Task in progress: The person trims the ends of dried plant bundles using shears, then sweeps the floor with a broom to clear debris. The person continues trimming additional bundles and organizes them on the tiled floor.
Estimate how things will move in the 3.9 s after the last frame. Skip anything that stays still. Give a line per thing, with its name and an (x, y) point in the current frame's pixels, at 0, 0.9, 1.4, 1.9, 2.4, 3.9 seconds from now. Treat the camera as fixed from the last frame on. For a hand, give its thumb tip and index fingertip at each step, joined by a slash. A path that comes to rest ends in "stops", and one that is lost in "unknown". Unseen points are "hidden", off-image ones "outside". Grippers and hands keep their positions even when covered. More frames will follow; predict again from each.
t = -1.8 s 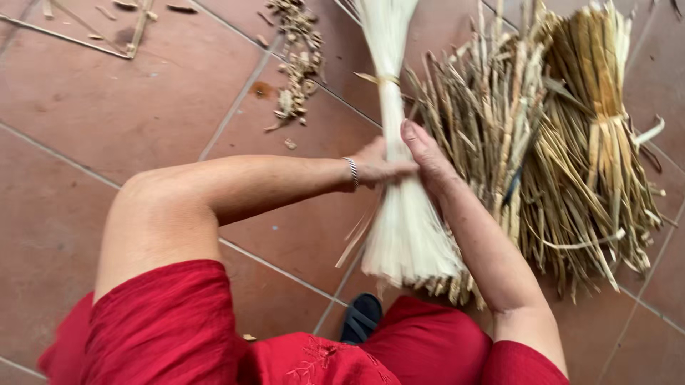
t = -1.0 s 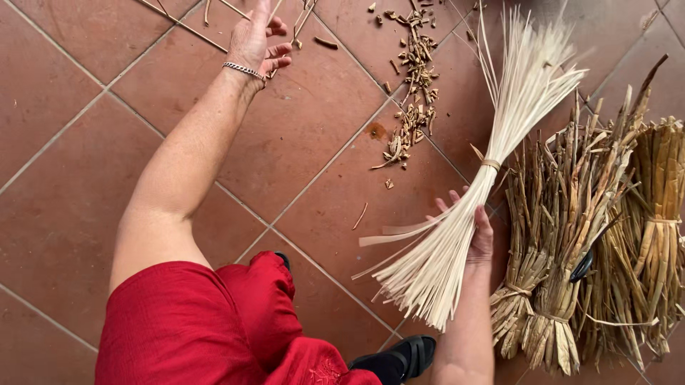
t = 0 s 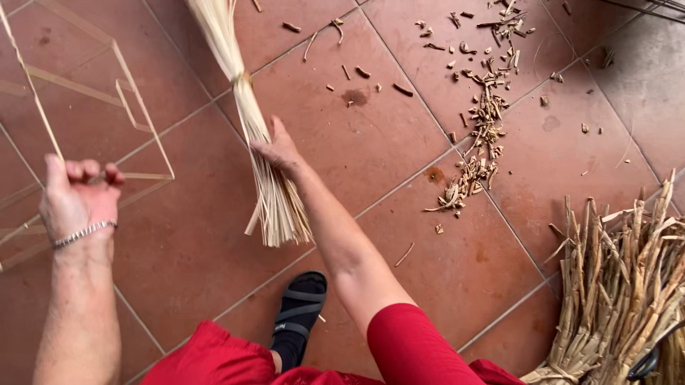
pale straw bundle used as a broom: (241, 80) (477, 143) (357, 58) outside (488, 87) (575, 207)
wire basket frame: (64, 134) (213, 100) (166, 101) (159, 102) (209, 110) (238, 135)
pile of stalk clippings: (484, 128) (519, 129) stops
left hand: (46, 156)/(74, 179) (242, 151)/(258, 167) (283, 224)/(257, 191) (283, 245)/(260, 194) (273, 250)/(252, 198) (220, 178)/(212, 166)
right hand: (241, 135)/(262, 98) (447, 206)/(459, 189) (350, 147)/(359, 114) (297, 46)/(299, 47) (468, 114)/(459, 115) (542, 251)/(546, 240)

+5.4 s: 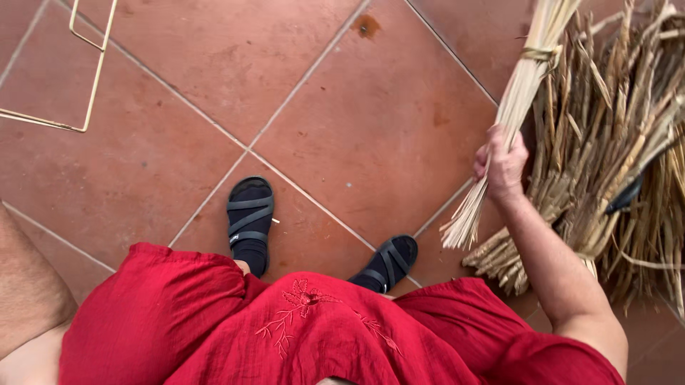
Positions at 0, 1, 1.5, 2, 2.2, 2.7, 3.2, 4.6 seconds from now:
pale straw bundle used as a broom: (538, 53) outside outside outside outside outside (94, 54) outside
wire basket frame: (48, 59) outside outside outside outside outside outside hidden
left hand: outside outside outside (319, 64)/(321, 74) (296, 126)/(275, 38) (55, 162)/(43, 184) (174, 157)/(133, 139) (251, 71)/(229, 10)
right hand: (494, 131)/(490, 137) (467, 44)/(478, 41) (415, 61)/(423, 58) (333, 18)/outside (244, 26)/outside outside outside unknown

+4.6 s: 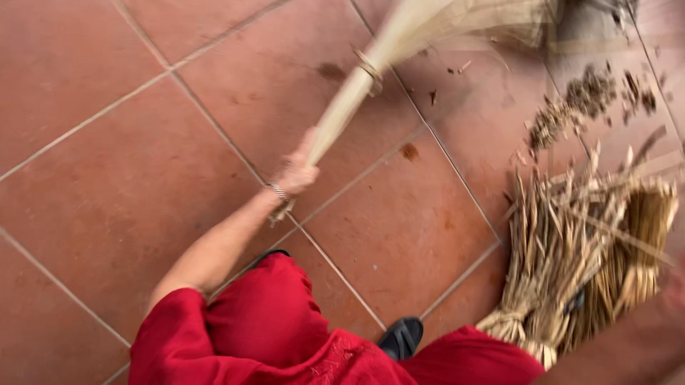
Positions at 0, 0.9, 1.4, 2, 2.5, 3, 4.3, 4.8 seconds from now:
pale straw bundle used as a broom: (368, 71) (388, 161) (400, 172) (570, 200) (465, 210) (456, 227) (520, 252) (520, 252)
wire basket frame: hidden (262, 60) (272, 102) stops
black-handled shears: hidden (569, 316) (569, 316) (569, 316) (569, 316) hidden (486, 276) (423, 284)
thick tan dried stalk bundle: (567, 267) (567, 267) (567, 267) (567, 267) (567, 267) (567, 267) (567, 267) (567, 342)
slimmer tan dried stalk bundle: (527, 262) (527, 262) (527, 262) (527, 262) (527, 262) (527, 262) (527, 262) (552, 322)
pile of stalk clippings: (578, 105) (567, 157) hidden hidden hidden hidden hidden hidden
left hand: (313, 167)/(311, 122) (355, 253)/(352, 234) (353, 267)/(352, 249) (305, 252)/(306, 243) (407, 233)/(394, 224) (435, 264)/(430, 245) (502, 263)/(495, 258) (447, 290)/(447, 279)

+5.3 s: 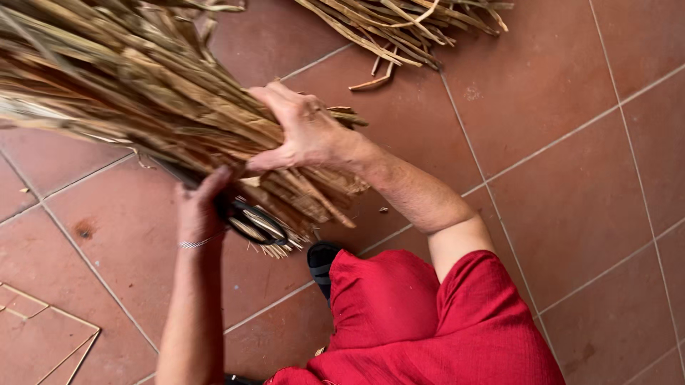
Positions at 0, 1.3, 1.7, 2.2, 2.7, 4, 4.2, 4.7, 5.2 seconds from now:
black-handled shears: (225, 203) (74, 313) (90, 350) (134, 252) (296, 159) (218, 5) outside outside outside
thick tan dried stalk bundle: (182, 96) (49, 268) stops
slimmer tan dried stalk bundle: (161, 123) (87, 232) stops
golden dried stalk bundle: (391, 19) hidden (130, 78) (97, 142) (140, 104) (85, 98) (96, 104) (75, 96) (87, 103)
left hand: (223, 173)/(213, 162) (98, 293)/(81, 276) (118, 321)/(107, 293) (93, 243)/(101, 221) (210, 156)/(142, 111) (141, 159)/(131, 152) (152, 166)/(123, 168) (145, 174)/(132, 167) (152, 177)/(125, 174)

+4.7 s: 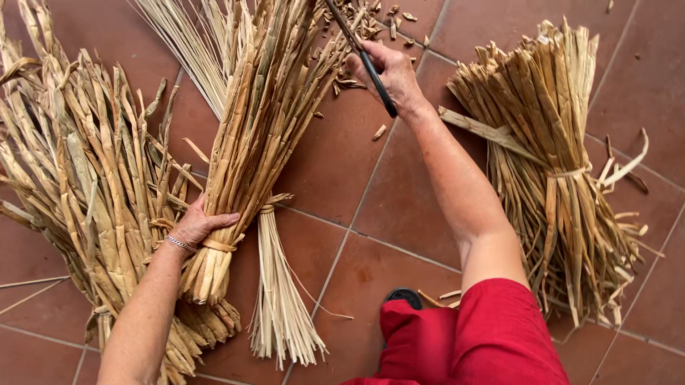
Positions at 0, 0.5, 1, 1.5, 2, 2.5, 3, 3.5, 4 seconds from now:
black-handled shears: (360, 51) (385, 49) (425, 46) (438, 77) (417, 109) (430, 158) (486, 139) (458, 163) (445, 195)
golden dried stalk bundle: (255, 128) (255, 133) (284, 141) (271, 171) (236, 188) (237, 161) (131, 209) (250, 206) (267, 203)
left hand: (238, 217)/(231, 188) (238, 217)/(220, 187) (249, 236)/(236, 200) (255, 265)/(233, 232) (229, 248)/(231, 242) (257, 203)/(222, 195) (147, 236)/(124, 227) (258, 270)/(219, 237) (277, 186)/(226, 167)
right hand: (346, 55)/(352, 48) (388, 47)/(371, 60) (442, 40)/(409, 59) (449, 78)/(416, 73) (424, 113)/(406, 110) (433, 162)/(422, 160) (482, 140)/(479, 155) (458, 175)/(452, 153) (445, 215)/(439, 179)

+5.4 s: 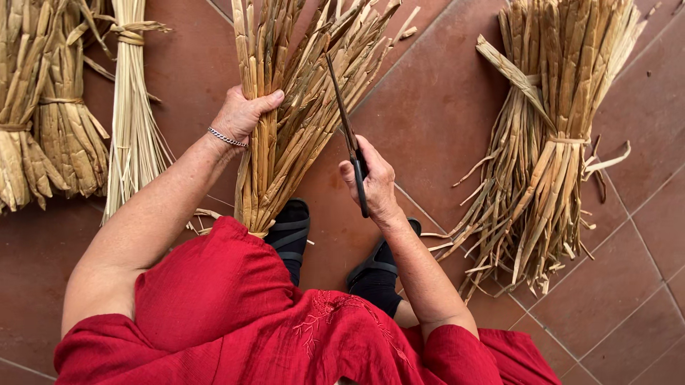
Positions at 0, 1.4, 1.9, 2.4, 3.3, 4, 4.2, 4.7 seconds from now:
black-handled shears: (351, 144) (343, 144) (337, 147) (340, 142) (340, 140) (405, 57) (407, 54) (422, 18)
golden dried stalk bundle: (284, 107) (286, 112) (285, 110) (284, 111) (285, 109) (290, 107) (289, 108) (301, 116)
left hand: (281, 93)/(280, 87) (283, 105)/(281, 92) (280, 99)/(278, 92) (283, 103)/(281, 95) (284, 102)/(285, 101) (288, 116)/(286, 105) (289, 118)/(288, 108) (303, 129)/(302, 115)
right hand: (341, 163)/(356, 135) (341, 157)/(337, 132) (328, 168)/(341, 132) (330, 159)/(339, 130) (336, 149)/(333, 133) (401, 68)/(401, 49) (402, 59)/(393, 52) (410, 25)/(412, 13)

